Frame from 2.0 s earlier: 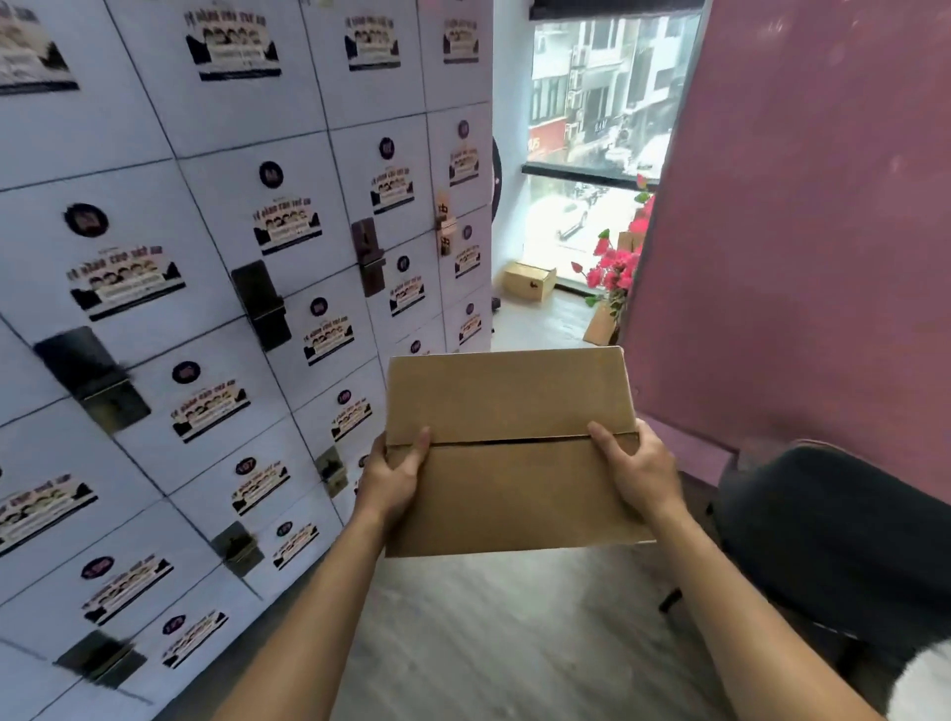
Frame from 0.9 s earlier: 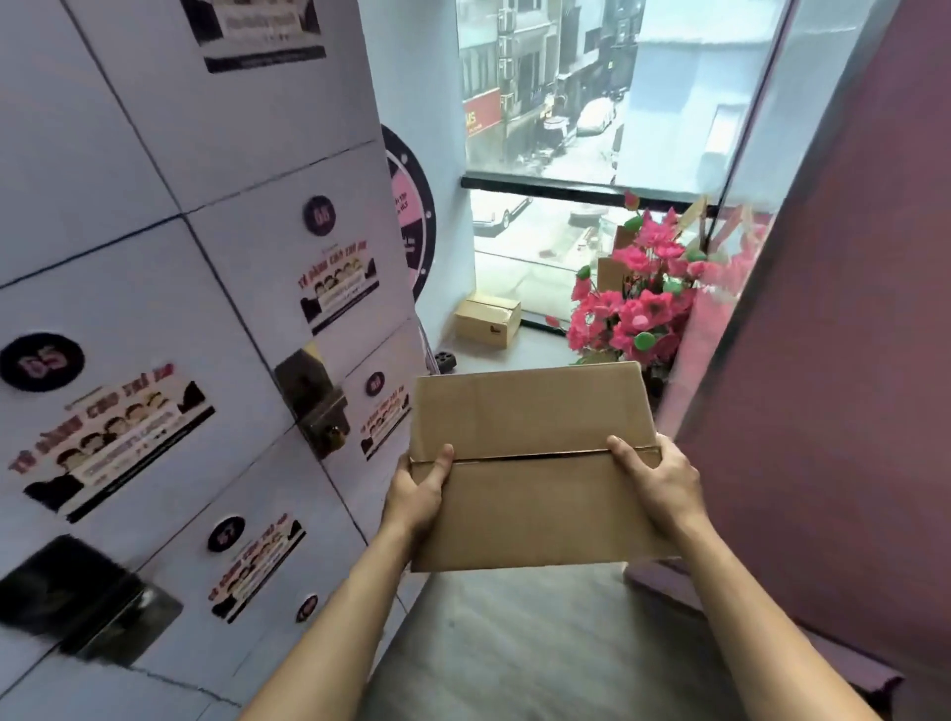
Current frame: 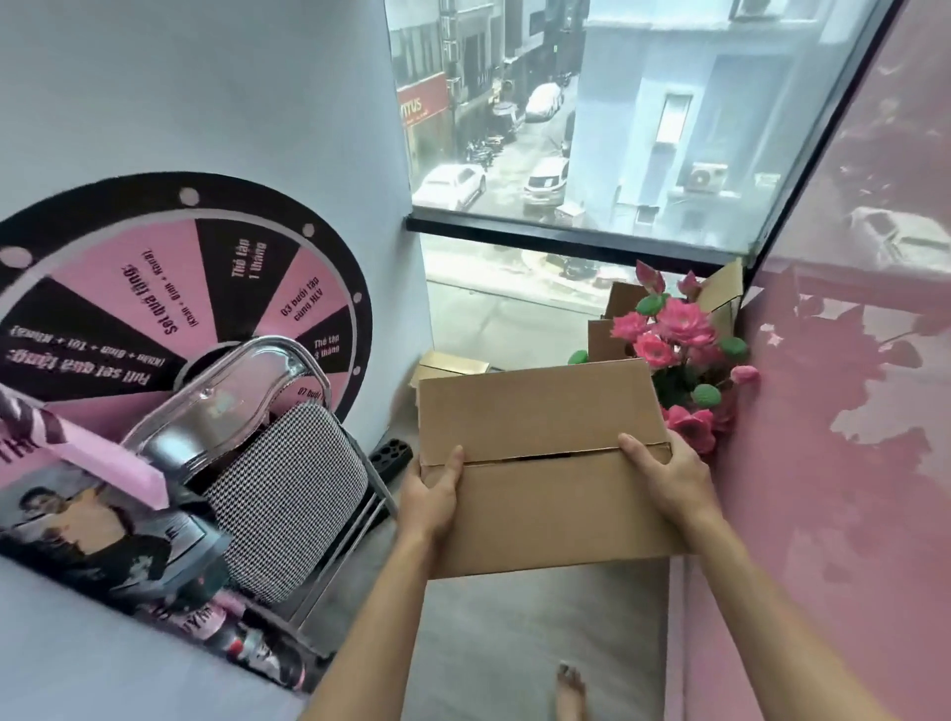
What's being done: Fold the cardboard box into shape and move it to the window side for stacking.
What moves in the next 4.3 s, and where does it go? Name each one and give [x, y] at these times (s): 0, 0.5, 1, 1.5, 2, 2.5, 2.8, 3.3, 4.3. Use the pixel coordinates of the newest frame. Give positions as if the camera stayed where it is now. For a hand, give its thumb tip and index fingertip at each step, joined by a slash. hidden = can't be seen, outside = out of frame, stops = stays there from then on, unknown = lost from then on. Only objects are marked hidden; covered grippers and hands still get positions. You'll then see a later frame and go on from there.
plain closed cardboard box: [545, 465] [497, 332] [498, 284] [515, 286] [517, 319] [524, 362] [521, 381] [521, 395] [514, 380]
left hand: [462, 443]/[441, 446] [442, 316]/[426, 330] [457, 262]/[448, 272] [484, 263]/[474, 269] [492, 306]/[482, 308] [500, 351]/[487, 356] [499, 369]/[487, 374] [504, 389]/[485, 383] [498, 386]/[497, 368]
right hand: [619, 429]/[634, 427] [548, 302]/[563, 308] [539, 266]/[550, 278] [550, 280]/[561, 293] [547, 316]/[555, 328] [550, 359]/[558, 369] [546, 382]/[554, 391] [545, 397]/[557, 404] [531, 394]/[549, 396]

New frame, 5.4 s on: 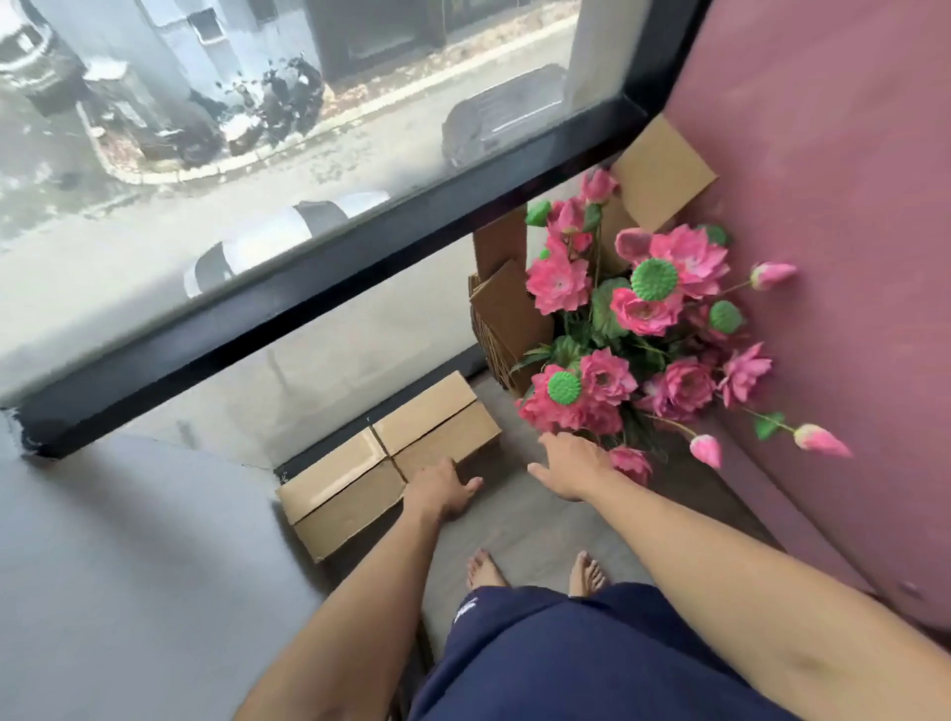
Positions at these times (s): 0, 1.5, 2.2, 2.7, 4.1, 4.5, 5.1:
left hand: [484, 477]/[455, 471] outside outside outside outside unknown
right hand: [535, 465]/[549, 446] outside outside outside outside unknown

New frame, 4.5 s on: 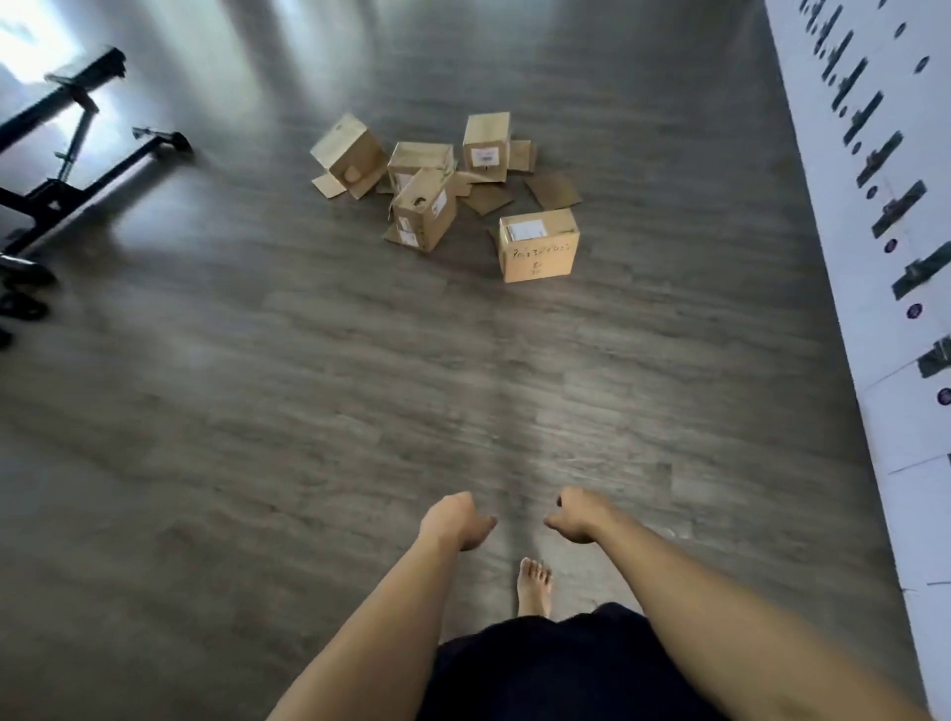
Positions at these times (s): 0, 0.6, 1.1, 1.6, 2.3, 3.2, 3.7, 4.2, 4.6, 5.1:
left hand: [493, 512]/[467, 509] [505, 317]/[494, 325] [530, 217]/[516, 226] [551, 146]/[540, 159] [599, 99]/[588, 111] [660, 52]/[649, 64] [625, 14]/[617, 24] outside/[577, 9] outside/[560, 10] [547, 1]/[541, 16]
right hand: [544, 518]/[562, 516] [544, 321]/[558, 327] [560, 225]/[571, 233] [574, 148]/[582, 158] [620, 101]/[629, 111] [684, 53]/[691, 63] [640, 9]/[644, 17] outside outside outside

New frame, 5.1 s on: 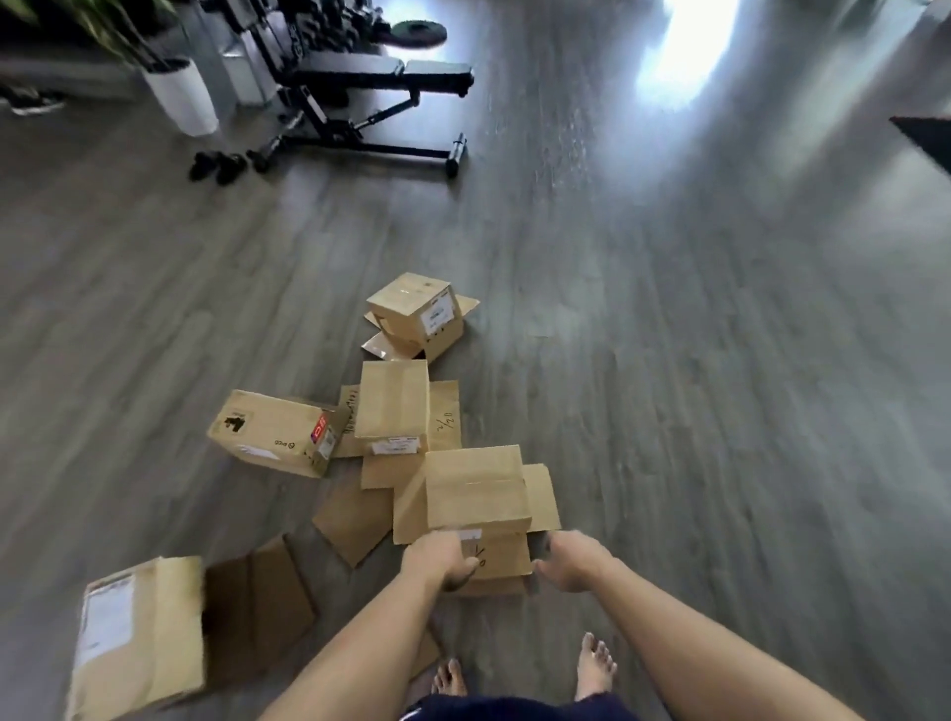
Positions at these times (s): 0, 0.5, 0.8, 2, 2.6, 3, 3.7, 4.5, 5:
PICO cardboard box with handwritten numbers, marked 11/20: [477, 494] [477, 494] [477, 493] [485, 477] [514, 427] [514, 431] [515, 458] [533, 425] [517, 440]
left hand: [476, 555]/[455, 547] [476, 493]/[455, 487] [461, 492]/[437, 479] [456, 472]/[429, 477] [490, 459]/[464, 444] [490, 477]/[471, 462] [491, 479]/[472, 463] [501, 455]/[491, 444] [480, 477]/[476, 468]
right hand: [536, 555]/[543, 544] [528, 501]/[535, 497] [521, 492]/[535, 487] [515, 467]/[523, 466] [546, 443]/[560, 423] [548, 473]/[566, 442] [558, 492]/[562, 470] [573, 453]/[583, 434] [559, 474]/[569, 454]

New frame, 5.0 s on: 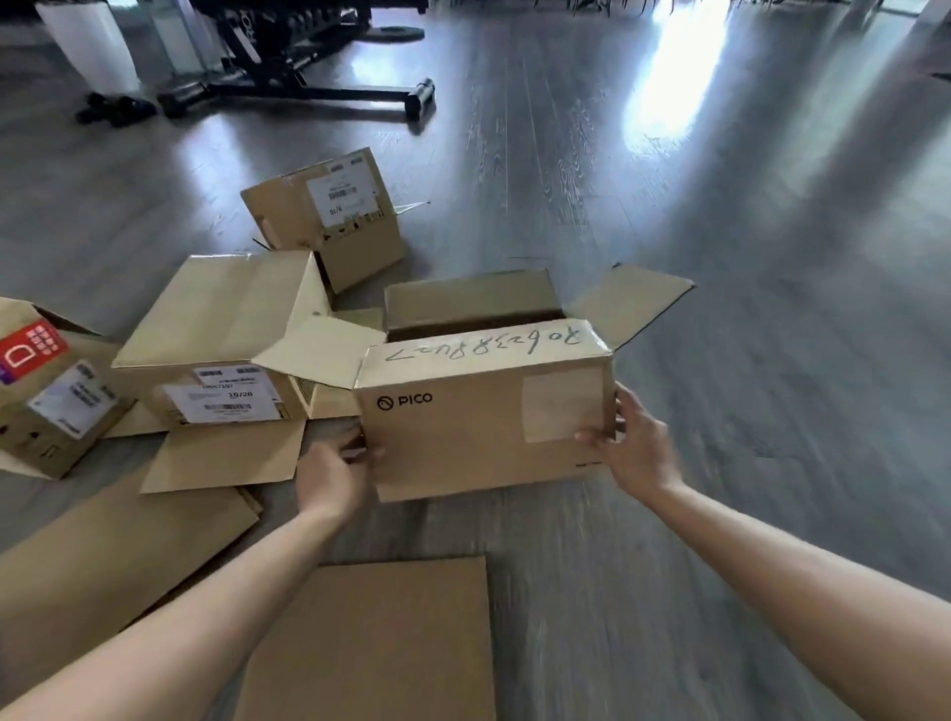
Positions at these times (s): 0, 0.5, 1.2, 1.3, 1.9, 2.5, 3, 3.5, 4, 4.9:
PICO cardboard box with handwritten numbers, marked 11/20: [484, 394] [489, 410] [485, 407] [487, 405] [484, 411] [481, 427] [477, 426] [483, 425] stops
left hand: [379, 449]/[373, 429] [381, 498]/[367, 511] [431, 449]/[384, 396] [436, 446]/[384, 390] [410, 383]/[392, 377] [472, 519]/[446, 437] [358, 435]/[291, 405] [458, 437]/[409, 371] [476, 496]/[445, 428] [476, 498]/[446, 428]
right hand: [579, 436]/[601, 387] [582, 471]/[599, 459] [558, 436]/[598, 378] [556, 435]/[596, 371] [601, 356]/[608, 366] [532, 513]/[550, 436] [516, 495]/[527, 426] [508, 481]/[526, 416] [519, 491]/[532, 428] [649, 373]/[688, 356]

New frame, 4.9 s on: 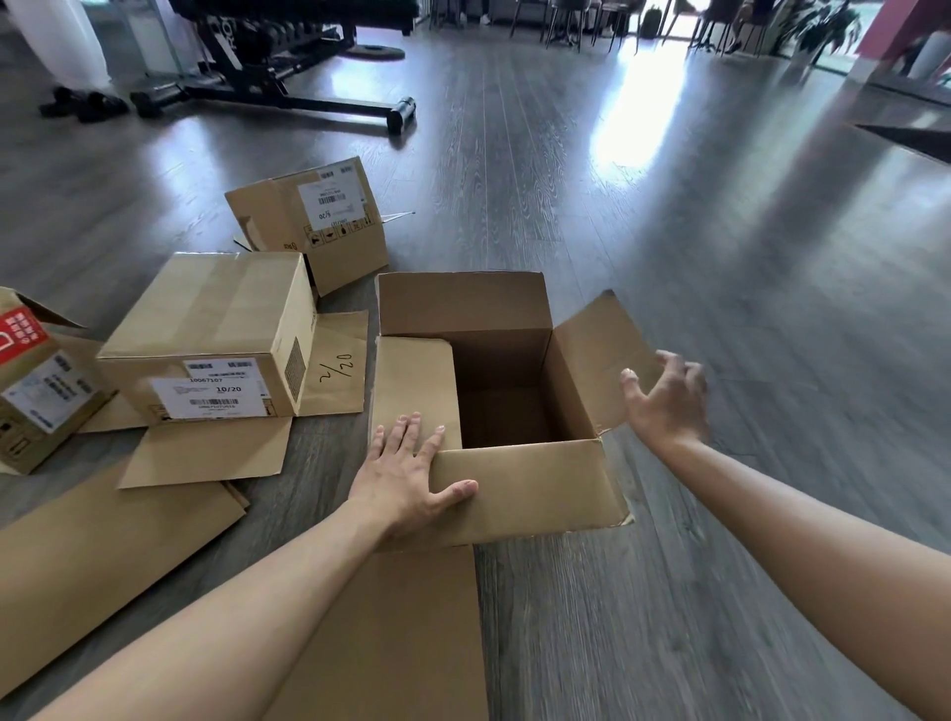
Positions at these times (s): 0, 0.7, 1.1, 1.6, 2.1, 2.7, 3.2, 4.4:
PICO cardboard box with handwritten numbers, marked 11/20: [478, 415] [476, 419] [476, 413] [478, 398] [475, 400] [465, 398] [460, 401] [467, 419]
left hand: [472, 480]/[439, 420] [469, 484]/[436, 423] [471, 418]/[434, 425] [411, 359]/[382, 349] [432, 379]/[391, 353] [427, 346]/[379, 310] [408, 317]/[363, 294] [413, 404]/[388, 379]
right hand: [627, 369]/[660, 355] [532, 554]/[528, 429] [544, 489]/[531, 413] [508, 377]/[551, 333] [513, 391]/[554, 360] [513, 393]/[555, 358] [505, 399]/[566, 344] [522, 395]/[554, 370]

